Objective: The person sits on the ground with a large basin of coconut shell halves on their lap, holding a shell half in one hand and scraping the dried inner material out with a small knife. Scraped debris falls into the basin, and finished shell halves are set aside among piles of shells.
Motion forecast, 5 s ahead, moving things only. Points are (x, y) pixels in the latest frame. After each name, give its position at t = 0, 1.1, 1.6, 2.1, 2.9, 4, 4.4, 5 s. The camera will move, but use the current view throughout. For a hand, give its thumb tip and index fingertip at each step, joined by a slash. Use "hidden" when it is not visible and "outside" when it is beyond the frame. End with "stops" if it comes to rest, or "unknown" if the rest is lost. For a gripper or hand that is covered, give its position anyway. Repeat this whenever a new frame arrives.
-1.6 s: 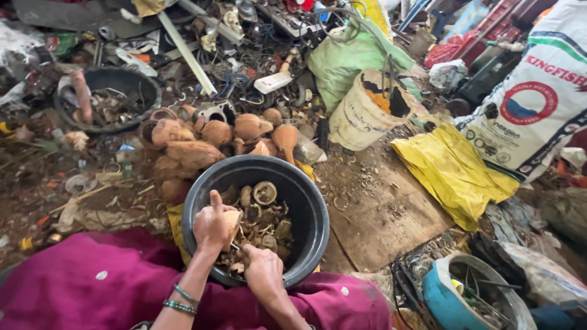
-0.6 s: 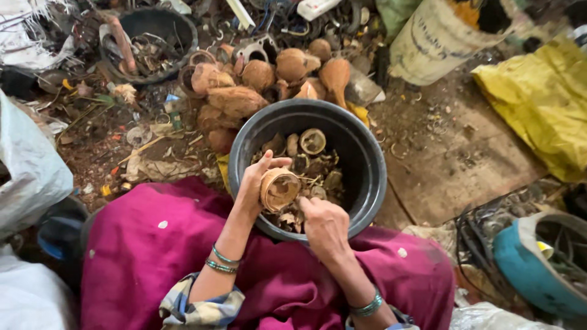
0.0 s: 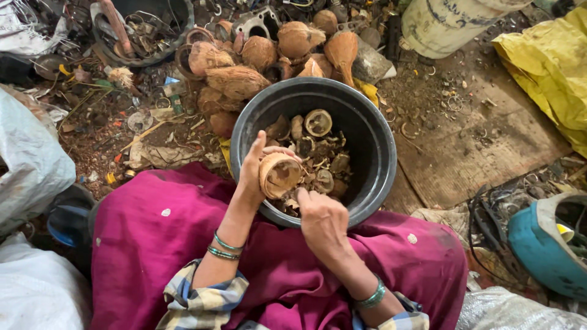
coconut shell half: (280, 175) (270, 162) (274, 169) (273, 168) (278, 174) (282, 177) stops
left hand: (259, 131)/(292, 153) (234, 128)/(273, 137) (238, 133)/(279, 142) (234, 134)/(278, 143) (242, 132)/(286, 149) (255, 133)/(291, 156) stops
right hand: (308, 202)/(303, 199) (319, 184)/(322, 183) (311, 183)/(319, 186) (312, 185)/(311, 183) (324, 189)/(318, 182) (314, 187)/(319, 191) (313, 186)/(318, 187) (318, 195)/(313, 191)

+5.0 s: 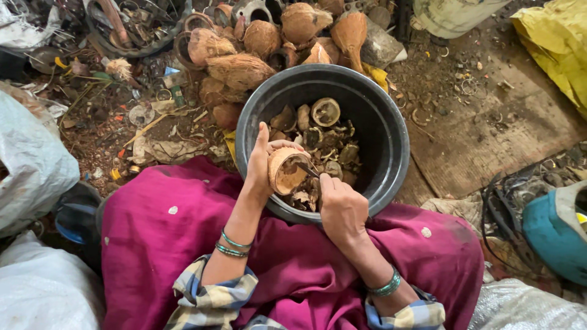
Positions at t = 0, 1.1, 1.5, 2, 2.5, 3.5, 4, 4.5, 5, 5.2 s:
coconut shell half: (288, 171) (283, 169) (284, 175) (283, 175) (280, 162) (271, 162) (280, 170) (281, 168) (281, 167) (276, 161)
small knife: (310, 171) (300, 178) (297, 181) (294, 185) (291, 188) (291, 183) (300, 182) (297, 187) (304, 181) (337, 164)
left hand: (259, 124)/(298, 148) (244, 126)/(290, 145) (248, 128)/(294, 152) (247, 129)/(295, 152) (242, 131)/(284, 140) (221, 130)/(274, 137) (238, 131)/(288, 144) (243, 135)/(289, 145) (241, 135)/(287, 144) (234, 129)/(279, 135)
right hand: (328, 187)/(323, 183) (317, 192)/(316, 176) (315, 211)/(302, 187) (314, 208)/(309, 202) (302, 195)/(300, 196) (311, 196)/(308, 195) (306, 192)/(304, 192) (309, 192)/(313, 195) (315, 188)/(321, 192) (345, 173)/(347, 174)

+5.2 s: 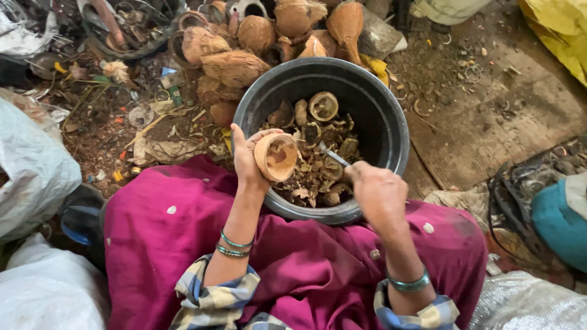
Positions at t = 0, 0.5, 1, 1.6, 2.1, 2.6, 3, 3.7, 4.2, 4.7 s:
coconut shell half: (276, 157) (295, 165) (294, 162) (274, 147) (282, 169) (291, 174) (297, 183) (299, 187) (300, 188) (287, 172)
small knife: (337, 159) (315, 150) (315, 152) (304, 157) (315, 188) (316, 202) hidden hidden hidden (310, 198)
left hand: (232, 126)/(278, 131) (274, 130)/(307, 140) (263, 129)/(298, 128) (231, 136)/(270, 122) (243, 130)/(289, 144) (263, 130)/(304, 153) (280, 134)/(315, 168) (284, 137)/(318, 173) (289, 137)/(321, 176) (255, 131)/(297, 148)
right hand: (345, 167)/(347, 168) (319, 167)/(324, 154) (312, 170)/(312, 159) (313, 180)/(301, 178) (336, 202)/(331, 192) (342, 212)/(335, 198) (345, 213)/(335, 200) (342, 218)/(337, 212) (343, 218)/(335, 210) (336, 206)/(332, 201)

